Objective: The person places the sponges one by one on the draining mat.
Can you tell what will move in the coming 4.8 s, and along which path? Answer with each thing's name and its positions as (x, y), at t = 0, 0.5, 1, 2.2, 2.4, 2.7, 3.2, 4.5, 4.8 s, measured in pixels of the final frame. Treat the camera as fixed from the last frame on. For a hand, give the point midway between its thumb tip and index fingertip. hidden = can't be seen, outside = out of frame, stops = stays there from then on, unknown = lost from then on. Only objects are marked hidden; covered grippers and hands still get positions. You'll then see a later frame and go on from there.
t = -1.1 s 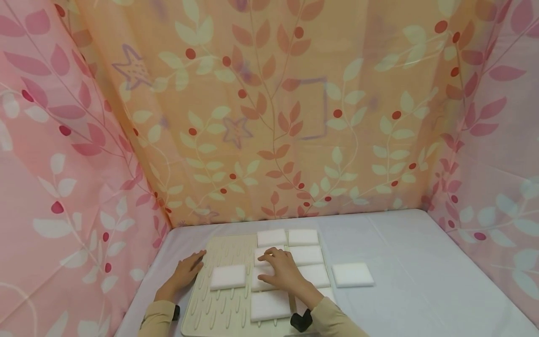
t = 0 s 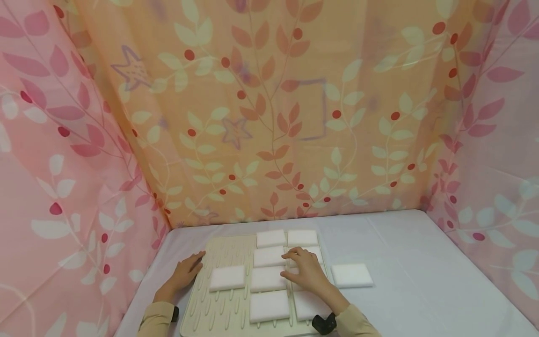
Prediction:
white rectangular sponge: (352, 274) (352, 274) (352, 274) (352, 274) (352, 274) (352, 274) (352, 274) (351, 262) (345, 261)
right hand: (280, 267) (294, 266) (309, 266) (342, 268) (346, 270) (351, 273) (359, 275) (358, 264) (351, 264)

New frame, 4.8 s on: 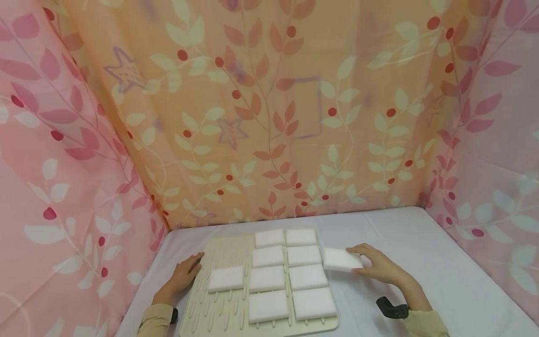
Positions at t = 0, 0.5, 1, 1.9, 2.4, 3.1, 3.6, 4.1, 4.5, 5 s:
white rectangular sponge: (343, 260) (327, 259) (311, 260) (286, 267) (269, 273) (249, 283) (231, 293) (219, 302) (218, 307) (218, 309)
right hand: (350, 262) (333, 260) (317, 261) (290, 268) (274, 273) (253, 285) (236, 295) (223, 304) (221, 308) (222, 311)

